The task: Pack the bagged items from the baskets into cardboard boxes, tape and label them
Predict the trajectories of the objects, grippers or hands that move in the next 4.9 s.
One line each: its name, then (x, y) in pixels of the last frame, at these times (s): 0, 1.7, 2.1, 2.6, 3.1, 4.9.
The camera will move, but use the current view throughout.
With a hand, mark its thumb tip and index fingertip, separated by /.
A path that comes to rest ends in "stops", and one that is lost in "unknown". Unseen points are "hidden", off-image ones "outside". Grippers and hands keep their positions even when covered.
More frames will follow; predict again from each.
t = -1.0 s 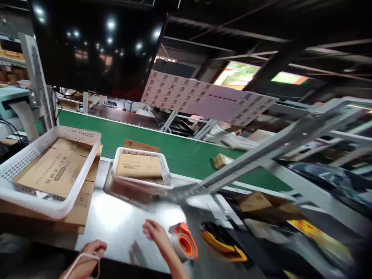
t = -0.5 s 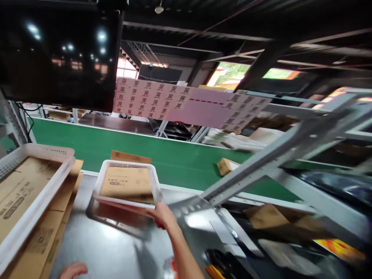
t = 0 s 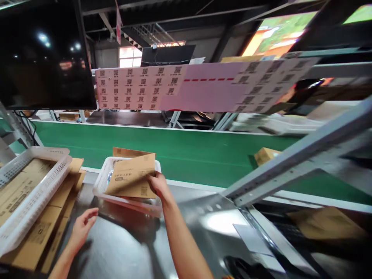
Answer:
brown cardboard box: (133, 177) (114, 254) (120, 250) (122, 267) (129, 271) (110, 268)
orange tape dispenser: outside outside outside outside outside (114, 267)
left hand: (97, 215)/(98, 210) (86, 231)/(88, 209) (94, 228)/(104, 214) (100, 264)/(109, 249) (105, 265)/(114, 249) (83, 236)/(81, 246)
right hand: (145, 175)/(146, 173) (132, 228)/(126, 221) (146, 242)/(138, 221) outside/(149, 258) outside/(185, 256) outside/(112, 257)

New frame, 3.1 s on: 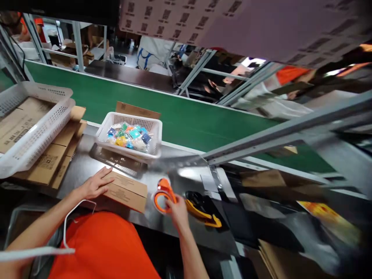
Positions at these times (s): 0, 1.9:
brown cardboard box: (124, 192) (110, 189)
orange tape dispenser: (164, 197) (114, 184)
left hand: (108, 188)/(115, 179) (89, 170)/(86, 176)
right hand: (168, 197)/(169, 186) (121, 195)/(114, 183)

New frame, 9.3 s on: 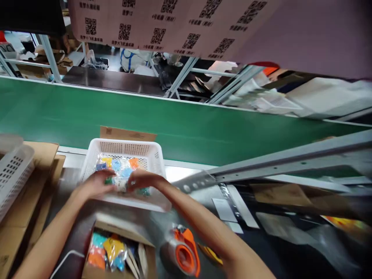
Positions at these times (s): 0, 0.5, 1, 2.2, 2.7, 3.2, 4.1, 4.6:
bunch of bagged colorful items: (120, 175) (119, 181) (120, 196) (113, 247) (120, 252) (111, 255) (123, 258) (116, 263)
small blue and yellow bagged items: hidden hidden (106, 217) (106, 217) (106, 217) (106, 217) (106, 217) (110, 207)
left hand: (114, 190)/(116, 178) (107, 193)/(116, 168) (102, 208)/(109, 193) outside/(105, 261) (113, 275)/(113, 260) unknown

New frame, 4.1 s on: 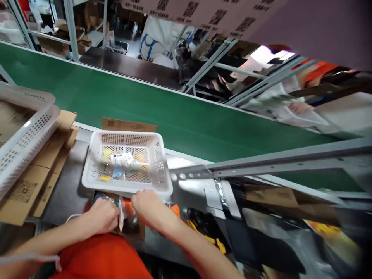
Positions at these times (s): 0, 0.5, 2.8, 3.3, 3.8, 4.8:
brown cardboard box: (118, 217) (118, 217) (118, 217) (118, 217) (118, 217) (112, 211)
bunch of bagged colorful items: (121, 211) (115, 213) (120, 217) (119, 220) (125, 225) (111, 215)
white shipping label: (122, 159) (122, 159) (146, 172) (150, 182) (141, 170) (116, 168)
left hand: (115, 221)/(113, 224) (106, 174)/(109, 169) (108, 221)/(120, 196) (101, 209)/(108, 201) (117, 215)/(126, 203) (96, 199)/(97, 184)

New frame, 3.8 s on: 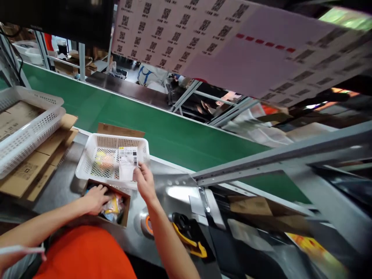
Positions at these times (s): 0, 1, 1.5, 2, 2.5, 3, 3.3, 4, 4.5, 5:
brown cardboard box: (106, 204) (101, 199) (101, 200) (97, 201) (97, 210) (100, 203) (97, 203) (95, 212) (94, 211) (88, 210)
orange tape dispenser: (146, 225) (146, 225) (146, 225) (146, 225) (146, 225) (146, 225) (146, 225) (124, 220) (106, 216) (94, 221)
bunch of bagged colorful items: (110, 205) (99, 195) (96, 197) (92, 202) (93, 214) (93, 214) hidden hidden hidden hidden
white shipping label: (128, 163) (108, 163) stops
left hand: (105, 203)/(114, 195) (88, 188)/(90, 176) (84, 191)/(89, 178) (77, 195)/(82, 184) (91, 225)/(87, 211) (99, 202)/(100, 186) (94, 203)/(97, 198) (84, 223)/(96, 198) (85, 224)/(96, 200) (81, 204)/(87, 208)
right hand: (134, 163)/(131, 159) (89, 206)/(86, 191) (91, 204)/(92, 197) (96, 200)/(100, 205) (99, 232)/(108, 209) (106, 207)/(115, 199) (100, 215)/(106, 192) unknown

